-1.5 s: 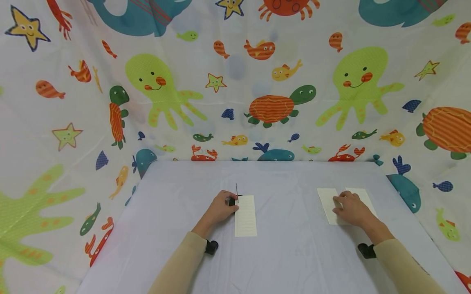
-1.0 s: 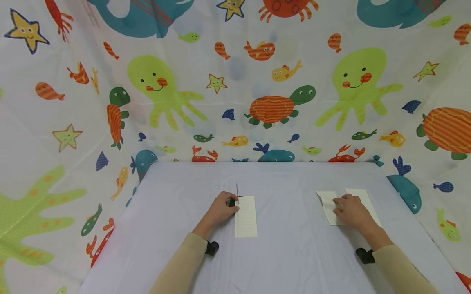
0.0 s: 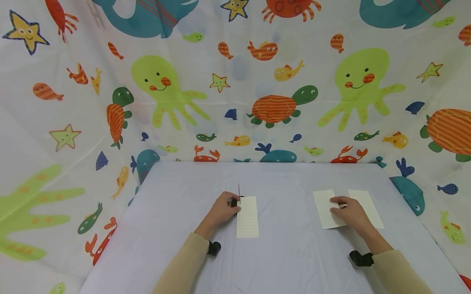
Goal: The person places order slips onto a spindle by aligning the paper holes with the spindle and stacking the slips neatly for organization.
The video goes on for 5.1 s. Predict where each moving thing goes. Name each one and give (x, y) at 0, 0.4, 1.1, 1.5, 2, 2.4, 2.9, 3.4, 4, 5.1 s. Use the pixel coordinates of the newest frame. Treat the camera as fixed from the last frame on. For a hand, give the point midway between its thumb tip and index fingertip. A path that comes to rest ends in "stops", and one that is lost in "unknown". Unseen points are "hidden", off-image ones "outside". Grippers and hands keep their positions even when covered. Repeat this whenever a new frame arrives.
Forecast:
cream lined order slip: (328, 209) (324, 207) (310, 208) (301, 210) (291, 209) (281, 205) (271, 201) (262, 198) (254, 194) (247, 196)
left hand: (235, 206) (235, 206) (235, 206) (235, 205) (235, 205) (235, 205) (234, 205) (230, 199) (228, 185) (234, 179)
right hand: (329, 206) (326, 206) (311, 208) (302, 207) (292, 207) (282, 202) (272, 199) (263, 195) (255, 192) (248, 193)

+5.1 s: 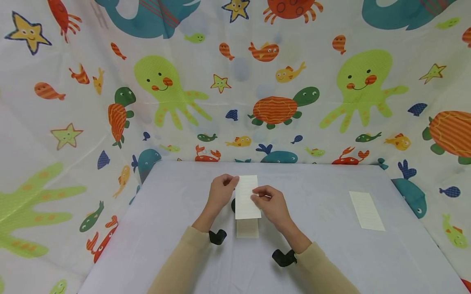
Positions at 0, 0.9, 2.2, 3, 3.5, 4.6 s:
cream lined order slip: (247, 197) (246, 196) (246, 201) (247, 210) (247, 215) (247, 217)
left hand: (234, 180) (233, 180) (233, 186) (234, 194) (235, 198) (233, 200)
right hand: (248, 195) (247, 194) (247, 199) (249, 211) (250, 218) (250, 220)

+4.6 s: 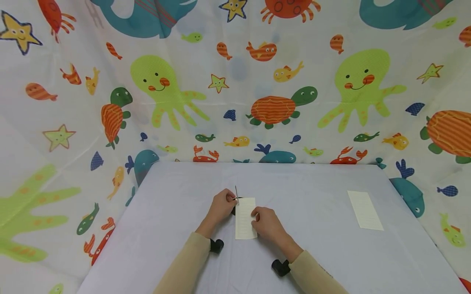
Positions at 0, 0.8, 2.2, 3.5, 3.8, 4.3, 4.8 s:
cream lined order slip: (365, 210) (365, 210) (365, 210) (365, 210) (365, 210) (365, 210) (357, 204)
right hand: (249, 221) (249, 221) (286, 222) (344, 212) (351, 210) (358, 206) (363, 208)

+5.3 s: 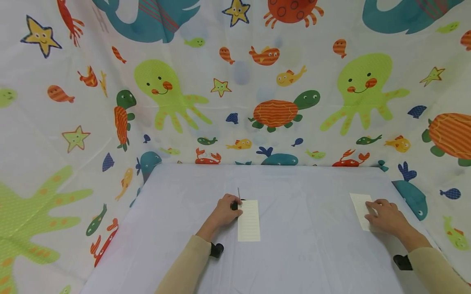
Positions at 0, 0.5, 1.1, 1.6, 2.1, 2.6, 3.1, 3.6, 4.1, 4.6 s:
cream lined order slip: (364, 211) (363, 212) (367, 212) (362, 214) (349, 214) (341, 216) (327, 216) (313, 219) (302, 220) (296, 219)
right hand: (365, 212) (366, 212) (366, 209) (363, 209) (350, 209) (338, 209) (324, 210) (309, 214) (298, 212) (291, 211)

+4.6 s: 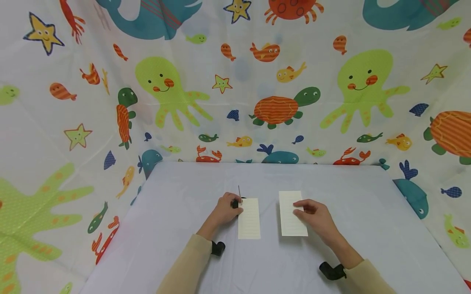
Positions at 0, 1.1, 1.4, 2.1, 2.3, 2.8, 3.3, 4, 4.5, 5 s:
cream lined order slip: (293, 213) (270, 205) (264, 201) (254, 196) (252, 196) (248, 198) stops
left hand: (238, 207) (237, 207) (237, 205) (231, 186) (230, 181) (233, 178) stops
right hand: (290, 208) (268, 201) (262, 197) (252, 192) (250, 192) (245, 193) stops

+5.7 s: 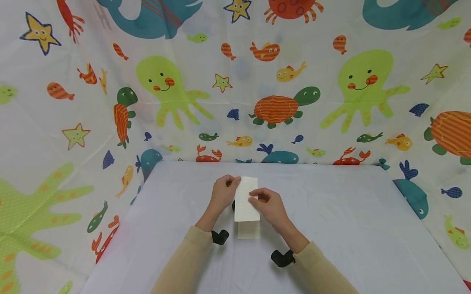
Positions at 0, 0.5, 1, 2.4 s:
cream lined order slip: (247, 198) (247, 202) (248, 207) (248, 217)
left hand: (235, 181) (234, 186) (234, 189) (235, 199)
right hand: (246, 197) (246, 200) (247, 207) (251, 221)

